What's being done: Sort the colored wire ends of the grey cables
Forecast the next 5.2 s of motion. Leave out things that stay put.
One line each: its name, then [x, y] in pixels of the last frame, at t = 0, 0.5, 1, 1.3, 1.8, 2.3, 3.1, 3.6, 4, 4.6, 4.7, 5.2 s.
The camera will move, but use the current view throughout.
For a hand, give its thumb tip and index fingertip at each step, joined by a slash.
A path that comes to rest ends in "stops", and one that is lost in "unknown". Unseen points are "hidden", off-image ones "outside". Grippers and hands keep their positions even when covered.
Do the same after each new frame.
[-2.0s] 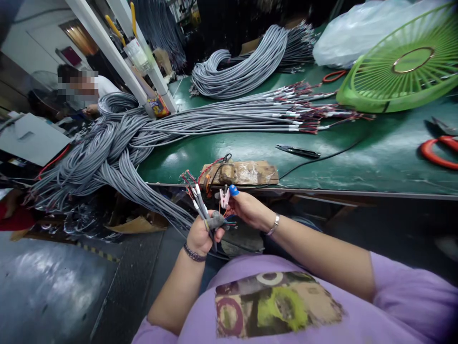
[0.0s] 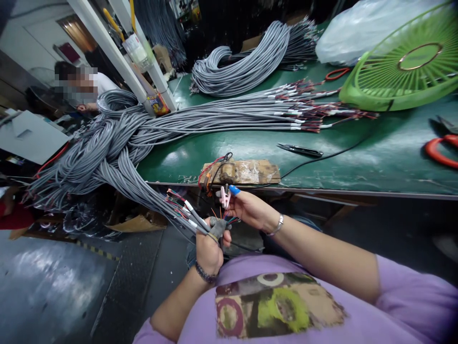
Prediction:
bunch of grey cables with colored wire ends: [200, 224] [200, 220] [201, 221] [198, 224] [202, 220] [198, 226] [219, 228] [209, 225] [213, 227] [210, 225] [217, 226] [212, 227]
left hand: [223, 218]/[224, 229] [223, 213]/[224, 224] [225, 215]/[225, 226] [222, 218]/[224, 228] [223, 213]/[226, 223] [219, 218]/[223, 227] [239, 230]/[237, 243] [231, 226]/[232, 238] [232, 228]/[233, 241] [232, 225]/[232, 237] [238, 229]/[236, 243] [232, 227]/[233, 240]
right hand: [227, 187]/[221, 197] [226, 186]/[221, 194] [230, 184]/[221, 197] [228, 186]/[220, 193] [225, 187]/[221, 194] [227, 187]/[222, 195] [225, 230]/[231, 227] [231, 210]/[235, 214] [227, 225]/[236, 226] [231, 223]/[235, 223] [231, 218]/[235, 218] [227, 224]/[233, 224]

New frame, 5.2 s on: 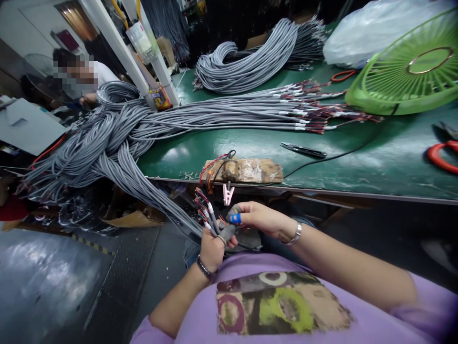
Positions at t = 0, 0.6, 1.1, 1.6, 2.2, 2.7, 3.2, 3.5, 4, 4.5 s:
bunch of grey cables with colored wire ends: [213, 224] [209, 221] [201, 219] [205, 214] [203, 220] [217, 226] [197, 223] [199, 223] [204, 224] [214, 221]
left hand: [233, 225]/[234, 237] [232, 223]/[232, 235] [224, 215]/[225, 223] [229, 210]/[229, 221] [226, 215]/[227, 225] [238, 227]/[235, 240] [218, 217]/[220, 224] [221, 219]/[222, 227] [226, 221]/[227, 229] [236, 224]/[235, 234]
right hand: [229, 221]/[234, 221] [228, 220]/[234, 221] [234, 190]/[230, 203] [229, 181]/[224, 192] [240, 209]/[229, 211] [228, 220]/[232, 225] [225, 217]/[230, 220] [223, 215]/[223, 219] [221, 217]/[223, 221] [224, 221]/[229, 227]

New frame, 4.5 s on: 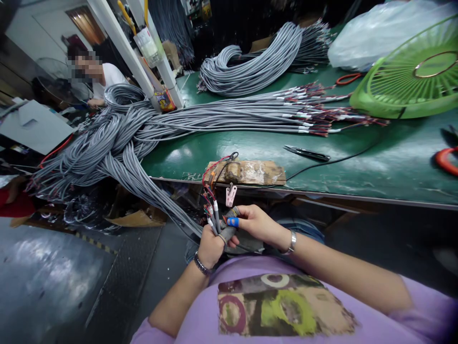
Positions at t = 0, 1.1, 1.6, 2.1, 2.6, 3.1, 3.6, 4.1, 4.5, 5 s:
bunch of grey cables with colored wire ends: [215, 222] [212, 225] [201, 221] [206, 209] [206, 214] [205, 213] [205, 216] [220, 222] [208, 220] [204, 218]
left hand: [238, 225]/[236, 235] [234, 224]/[236, 233] [225, 221]/[227, 229] [232, 211]/[232, 217] [231, 214]/[231, 222] [229, 210]/[230, 219] [229, 214]/[229, 222] [241, 225]/[239, 236] [230, 219]/[232, 229] [227, 215]/[230, 224]
right hand: [226, 222]/[230, 227] [226, 218]/[233, 223] [234, 206]/[234, 214] [230, 184]/[227, 197] [237, 181]/[226, 197] [232, 185]/[227, 194] [237, 185]/[227, 201] [232, 220]/[237, 223] [229, 214]/[236, 219] [237, 201]/[238, 211]

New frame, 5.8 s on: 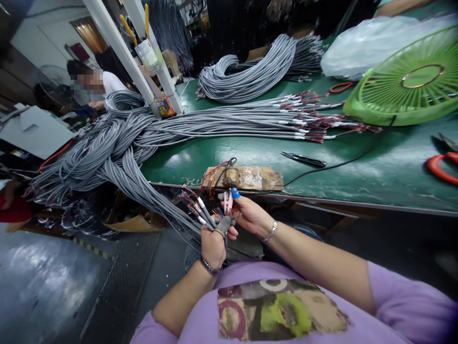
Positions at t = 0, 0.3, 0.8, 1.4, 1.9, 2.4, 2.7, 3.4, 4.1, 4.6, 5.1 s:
bunch of grey cables with colored wire ends: [208, 219] [206, 222] [204, 219] [209, 218] [199, 223] [205, 220] [204, 224] [214, 225] [207, 228] [197, 226] [207, 219]
left hand: [230, 215]/[230, 226] [229, 219]/[229, 230] [227, 216]/[229, 227] [230, 214]/[231, 225] [223, 218]/[226, 226] [227, 214]/[229, 223] [226, 219]/[228, 227] [235, 227]/[236, 235] [227, 225]/[231, 233] [221, 221]/[225, 227] [231, 216]/[234, 226]
right hand: [229, 189]/[224, 200] [236, 187]/[225, 199] [230, 194]/[231, 205] [230, 185]/[225, 197] [230, 191]/[223, 200] [232, 189]/[220, 203] [236, 189]/[224, 204] [229, 217]/[232, 222] [224, 221]/[230, 226] [237, 197]/[234, 209] [229, 189]/[224, 199]

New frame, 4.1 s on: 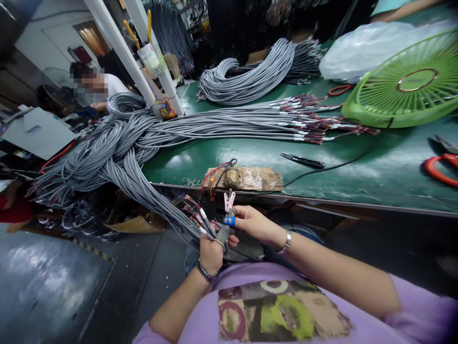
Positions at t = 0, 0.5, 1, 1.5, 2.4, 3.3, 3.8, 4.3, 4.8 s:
bunch of grey cables with colored wire ends: [208, 227] [197, 225] [207, 219] [209, 225] [208, 221] [206, 223] [208, 222] [200, 226] [214, 232]
left hand: [227, 224]/[232, 233] [221, 220]/[226, 227] [231, 216]/[234, 226] [232, 223]/[234, 231] [231, 217]/[233, 226] [226, 215]/[230, 224] [227, 216]/[232, 226] [221, 222]/[227, 224] [237, 239]/[238, 239]
right hand: [224, 221]/[230, 226] [237, 197]/[235, 210] [230, 189]/[224, 199] [233, 189]/[224, 202] [232, 189]/[223, 200] [233, 190]/[221, 200] [236, 190]/[224, 201] [241, 194]/[237, 203] [230, 228]/[229, 228]

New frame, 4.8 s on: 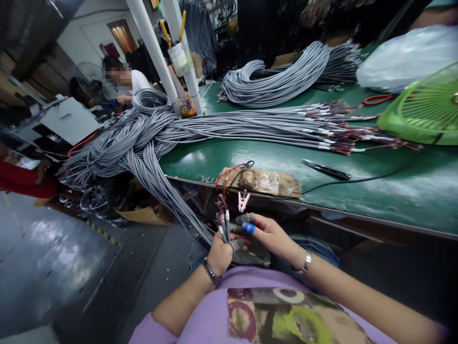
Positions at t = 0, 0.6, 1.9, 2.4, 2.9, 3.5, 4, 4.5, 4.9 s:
bunch of grey cables with colored wire ends: [225, 229] [236, 234] [233, 232] [230, 223] [224, 221] [222, 221] [221, 221] [220, 220] [217, 221]
left hand: [248, 239]/[248, 239] [253, 258]/[252, 243] [253, 236]/[251, 253] [253, 229]/[250, 242] [247, 225]/[245, 234] [244, 227]/[241, 237] [243, 226]/[241, 238] [242, 225]/[242, 237] [239, 222]/[238, 233]
right hand: [243, 226]/[241, 228] [240, 242]/[236, 238] [250, 226]/[253, 225] [246, 226]/[251, 225] [244, 220]/[250, 224] [237, 224]/[243, 225] [240, 222]/[243, 226] stops

